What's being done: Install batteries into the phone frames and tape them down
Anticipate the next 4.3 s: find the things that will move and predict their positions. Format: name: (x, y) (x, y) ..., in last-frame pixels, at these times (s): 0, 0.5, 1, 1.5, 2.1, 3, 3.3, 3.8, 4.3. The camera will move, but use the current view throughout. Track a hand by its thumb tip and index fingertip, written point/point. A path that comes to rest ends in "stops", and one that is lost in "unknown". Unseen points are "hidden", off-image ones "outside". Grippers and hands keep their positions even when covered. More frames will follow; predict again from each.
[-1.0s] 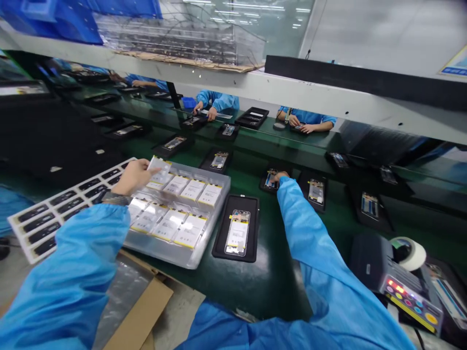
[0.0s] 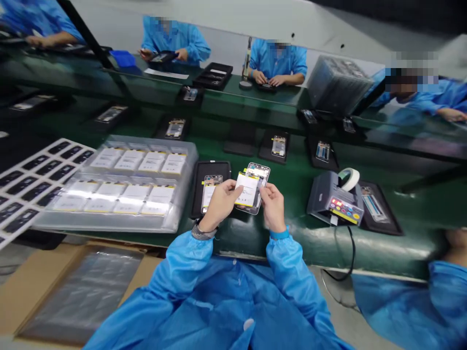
white battery with yellow edges: (247, 190) (260, 204) (251, 220) (250, 225) (250, 231) (250, 232) (251, 233) (254, 227) (264, 216)
open phone frame: (254, 187) (268, 201) (256, 215) (253, 219) (254, 222) (253, 224) (254, 225) (255, 222) (266, 214)
left hand: (248, 186)/(242, 188) (262, 205)/(255, 204) (256, 208)/(251, 205) (255, 209)/(251, 207) (255, 213)/(253, 214) (257, 214)/(254, 213) (256, 215)/(255, 213) (258, 211)/(256, 211) (264, 214)/(259, 216)
right hand: (260, 186)/(259, 185) (267, 203)/(268, 198) (259, 216)/(258, 211) (256, 221)/(258, 220) (259, 216)/(258, 211) (257, 214)/(258, 216) (259, 216)/(258, 215) (261, 206)/(261, 208) (343, 221)/(340, 230)

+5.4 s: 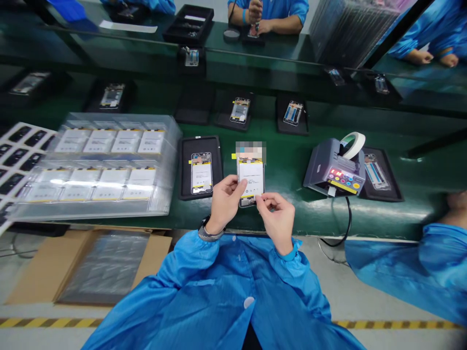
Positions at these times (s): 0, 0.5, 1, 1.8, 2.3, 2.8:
white battery with yellow edges: (250, 179) (248, 180) (245, 183) (194, 126) (171, 100) (171, 100)
open phone frame: (250, 176) (247, 177) (245, 181) (195, 123) (173, 98) (173, 98)
right hand: (257, 197)/(259, 201) (258, 193)/(265, 195) (246, 195)/(248, 192) (286, 123)/(283, 124) (281, 123)/(288, 117) (276, 120)/(278, 112)

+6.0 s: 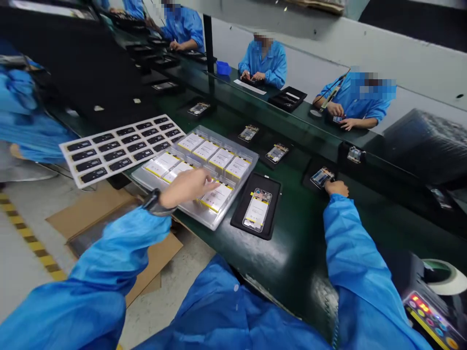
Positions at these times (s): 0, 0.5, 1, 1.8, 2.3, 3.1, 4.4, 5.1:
white battery with yellow edges: (217, 197) (217, 197) (219, 196) (306, 226) (302, 233) (301, 266) (301, 277) (300, 278)
open phone frame: (321, 178) (321, 178) (315, 189) (298, 219) (301, 229) (298, 258) (298, 266) (297, 268)
left hand: (215, 184)/(205, 185) (220, 190)/(208, 184) (217, 195)/(208, 192) (308, 224)/(292, 222) (300, 227)/(290, 219) (314, 253)/(307, 243) (311, 260)/(304, 255) (312, 260)/(304, 255)
right hand: (325, 182)/(334, 185) (325, 175)/(329, 176) unknown

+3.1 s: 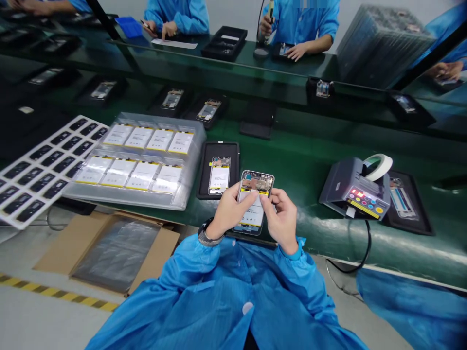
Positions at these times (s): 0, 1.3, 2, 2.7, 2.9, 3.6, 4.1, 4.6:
white battery with yellow edges: (252, 208) (251, 216) (252, 217) (262, 214) (263, 211) (265, 194) stops
open phone frame: (252, 202) (253, 209) (253, 210) (262, 210) (263, 209) (265, 190) stops
small strip of tape: hidden hidden hidden (341, 222) (339, 222) (269, 212) stops
left hand: (258, 193)/(258, 187) (257, 199)/(256, 198) (259, 199)/(257, 198) (266, 204)/(263, 203) (265, 203)/(259, 204) (263, 183)/(260, 185) stops
right hand: (263, 197)/(263, 193) (262, 201)/(264, 206) (260, 198)/(265, 208) (356, 211)/(353, 221) (352, 209)/(351, 220) (275, 211)/(274, 215) (274, 211)/(274, 214) (272, 208)/(278, 204)

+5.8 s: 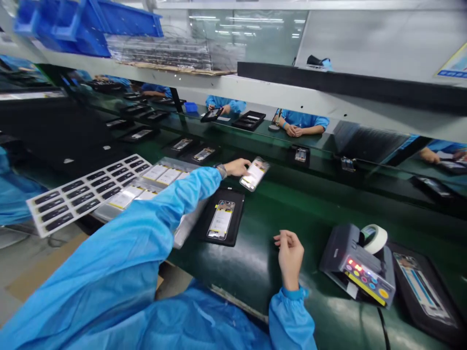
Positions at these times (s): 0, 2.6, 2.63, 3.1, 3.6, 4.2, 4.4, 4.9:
white battery with yellow edges: (253, 176) (226, 165) stops
open phone frame: (254, 174) (227, 164) stops
white battery with yellow edges: (158, 207) (158, 207) (158, 207) (158, 207) (162, 206) (157, 203) (198, 228) (265, 265)
open phone frame: (423, 289) hidden hidden hidden (333, 321) (264, 268) (265, 265) (267, 264)
black phone tray: (426, 293) hidden hidden hidden (335, 343) (265, 278) (270, 270) (270, 270)
left hand: (252, 177)/(253, 172) (184, 186)/(178, 181) (176, 191)/(170, 185) (156, 204)/(154, 201) (164, 205)/(153, 207) (155, 202)/(149, 205) (196, 225)/(192, 227) (264, 262)/(256, 268)

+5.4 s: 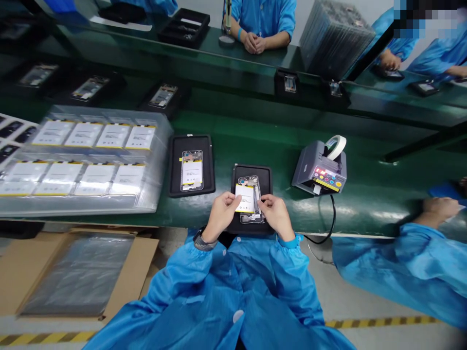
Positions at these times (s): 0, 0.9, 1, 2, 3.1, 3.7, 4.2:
white battery with yellow edges: (245, 198) (247, 204) (246, 205) (244, 223) (247, 225) (247, 225) (242, 224)
open phone frame: (250, 199) (248, 200) (247, 201) (246, 217) (248, 220) (249, 220) (243, 219)
left hand: (245, 196)/(238, 203) (249, 199)/(240, 195) (249, 199)/(241, 198) (252, 207)/(250, 203) (254, 212)/(252, 208) (253, 212)/(253, 209) (249, 205)/(248, 205)
right hand: (257, 201)/(259, 202) (259, 208)/(256, 207) (256, 209)/(254, 206) (254, 210)/(255, 210) (257, 211)/(257, 215) (258, 213)/(259, 218) (255, 205)/(256, 214)

